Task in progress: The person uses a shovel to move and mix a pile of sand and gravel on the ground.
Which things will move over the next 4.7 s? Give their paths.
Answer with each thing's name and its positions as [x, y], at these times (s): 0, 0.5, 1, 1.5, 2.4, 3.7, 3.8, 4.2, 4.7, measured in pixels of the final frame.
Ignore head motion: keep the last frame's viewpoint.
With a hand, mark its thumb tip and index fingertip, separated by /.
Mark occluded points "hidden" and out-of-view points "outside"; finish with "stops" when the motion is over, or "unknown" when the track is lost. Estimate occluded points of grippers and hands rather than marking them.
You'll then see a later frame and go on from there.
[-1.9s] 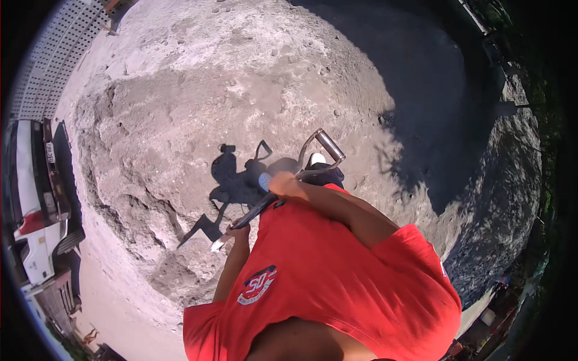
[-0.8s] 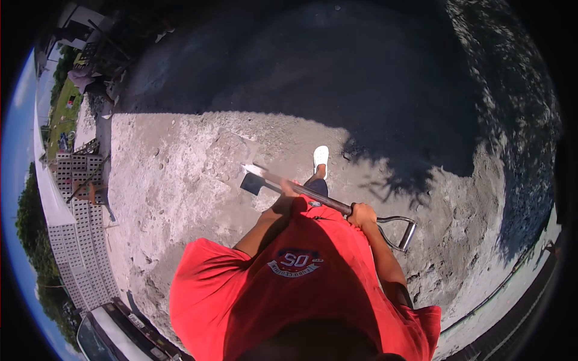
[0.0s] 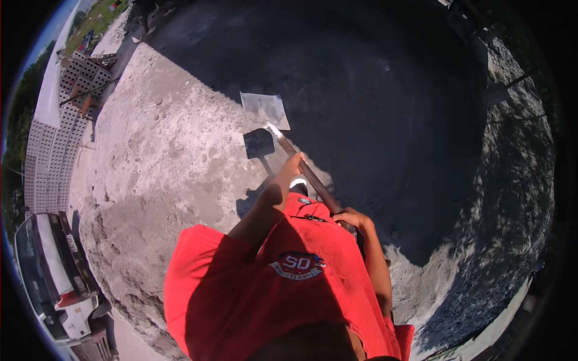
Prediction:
metal shovel with D-handle: [307, 172] [266, 252] [239, 271] [188, 276] [150, 306] [246, 210] [258, 196] [249, 189] [196, 191]
left hand: [304, 155]/[304, 157] [252, 250]/[253, 252] [233, 269]/[237, 271] [185, 271]/[188, 272] [149, 305]/[151, 305] [255, 198]/[253, 200] [271, 181]/[269, 182] [257, 174]/[256, 177] [180, 187]/[180, 189]
right hand: [334, 220]/[337, 224] [293, 233]/[307, 228] [247, 250]/[255, 238] [196, 264]/[202, 252] [151, 301]/[147, 297] [245, 263]/[251, 259] [250, 253]/[255, 253] [256, 241]/[266, 235] [239, 134]/[248, 129]

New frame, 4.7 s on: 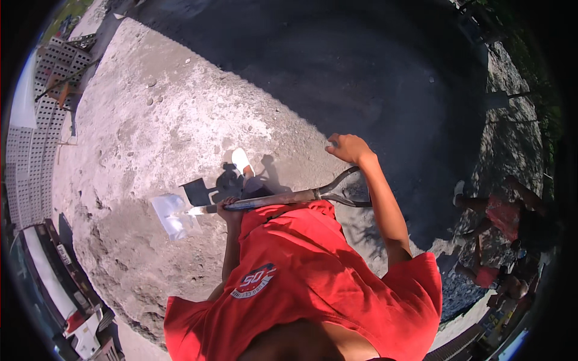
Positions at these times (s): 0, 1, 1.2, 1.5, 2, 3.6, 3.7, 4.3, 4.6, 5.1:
metal shovel with D-handle: [246, 204] [149, 46] [153, 23] outside outside outside stops
left hand: [223, 201]/[223, 204] [134, 83]/[136, 85] [139, 57]/[140, 59] [170, 9]/[170, 11] outside outside outside outside outside outside
right hand: [329, 149]/[332, 140] outside outside outside outside outside outside outside outside outside

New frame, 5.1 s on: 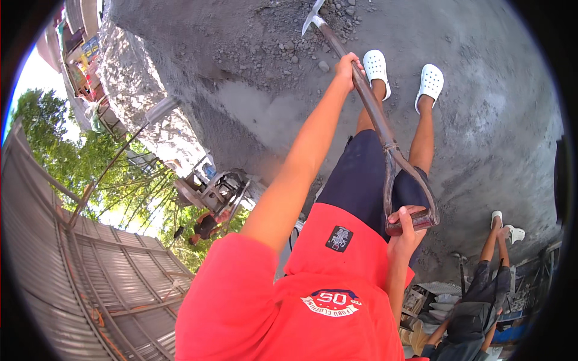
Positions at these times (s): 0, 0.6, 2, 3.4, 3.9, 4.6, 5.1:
metal shovel with D-handle: [367, 96] [407, 135] [439, 149] [413, 88] [445, 142] [438, 147] [410, 150]
left hand: [358, 58]/[356, 61] [399, 102]/[398, 107] [432, 119]/[431, 124] [406, 54]/[406, 59] [447, 115]/[445, 118] [440, 120]/[438, 125] [400, 121]/[400, 127]
right hand: [407, 211]/[414, 213] [450, 263]/[453, 266] [481, 264]/[483, 263] [447, 225]/[454, 223] [452, 276]/[455, 275] [444, 263]/[446, 265] [467, 244]/[471, 242]

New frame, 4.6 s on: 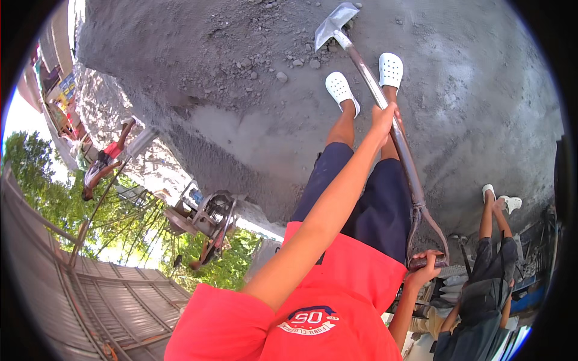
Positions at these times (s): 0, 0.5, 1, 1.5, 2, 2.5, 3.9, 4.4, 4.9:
metal shovel with D-handle: [396, 132] [366, 143] [416, 163] [371, 128] [444, 165] [417, 137] [432, 126] [432, 95] [415, 133]
left hand: [393, 103]/[392, 109] [351, 115]/[353, 121] [409, 137]/[410, 140] [356, 94]/[360, 97] [441, 141]/[438, 138] [404, 108]/[408, 113] [438, 115]/[434, 114] [427, 67]/[412, 70] [424, 132]/[417, 132]
right hand: [430, 250]/[433, 251] [451, 225]/[455, 222] [468, 276]/[469, 275] [457, 227]/[461, 225] [488, 279]/[489, 278] [489, 247]/[491, 245] [479, 260]/[481, 258] [476, 236]/[480, 233] [484, 262]/[483, 265]

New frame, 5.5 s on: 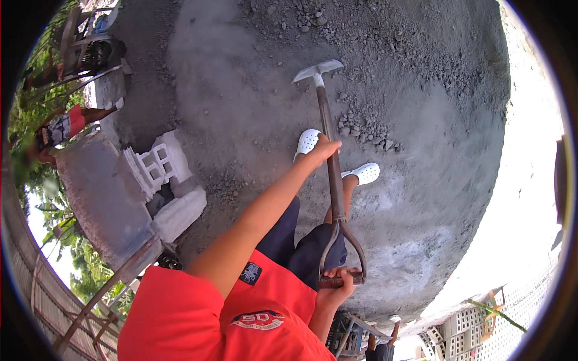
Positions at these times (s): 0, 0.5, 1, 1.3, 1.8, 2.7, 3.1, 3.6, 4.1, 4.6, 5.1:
metal shovel with D-handle: [333, 162] [332, 154] [314, 124] [316, 160] [291, 106] [325, 149] [326, 177] [311, 160] [312, 214] [318, 182] [362, 217]
left hand: [340, 146]/[327, 141] [339, 155]/[329, 148] [325, 110]/[316, 109] [327, 164]/[319, 158] [304, 85]/[298, 85] [340, 143]/[323, 125] [336, 188]/[322, 170] [321, 146]/[302, 132] [319, 195]/[313, 190] [313, 153]/[312, 155] [371, 220]/[364, 216]
right hand: [345, 273]/[352, 270] [340, 281]/[341, 282] [317, 242]/[322, 242] [328, 294]/[328, 295] [287, 213]/[295, 211] [322, 274]/[326, 267] [326, 271]/[330, 263] [321, 275]/[328, 265] [319, 316]/[329, 307] [338, 277]/[346, 268] [385, 315]/[383, 315]

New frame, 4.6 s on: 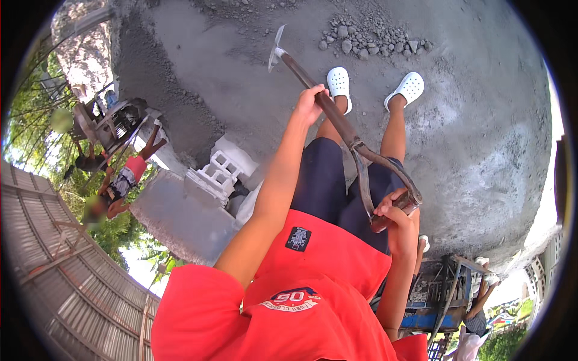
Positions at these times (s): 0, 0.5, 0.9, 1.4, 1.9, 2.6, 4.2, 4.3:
metal shovel with D-handle: [331, 110] [413, 133] [295, 45] [269, 59] [230, 48] [279, 92] [314, 83] [307, 77]
left hand: [325, 87]/[326, 89] [427, 134]/[419, 133] [295, 33]/[296, 36] [274, 46]/[277, 49] [234, 36]/[234, 37] [281, 72]/[281, 75] [323, 71]/[324, 72] [319, 68]/[321, 70]
right hand: [387, 214]/[396, 201] [472, 258]/[471, 257] [406, 114]/[410, 119] [319, 138]/[327, 134] [267, 94]/[276, 95] [334, 184]/[336, 183] [385, 219]/[389, 222] [379, 208]/[381, 211]

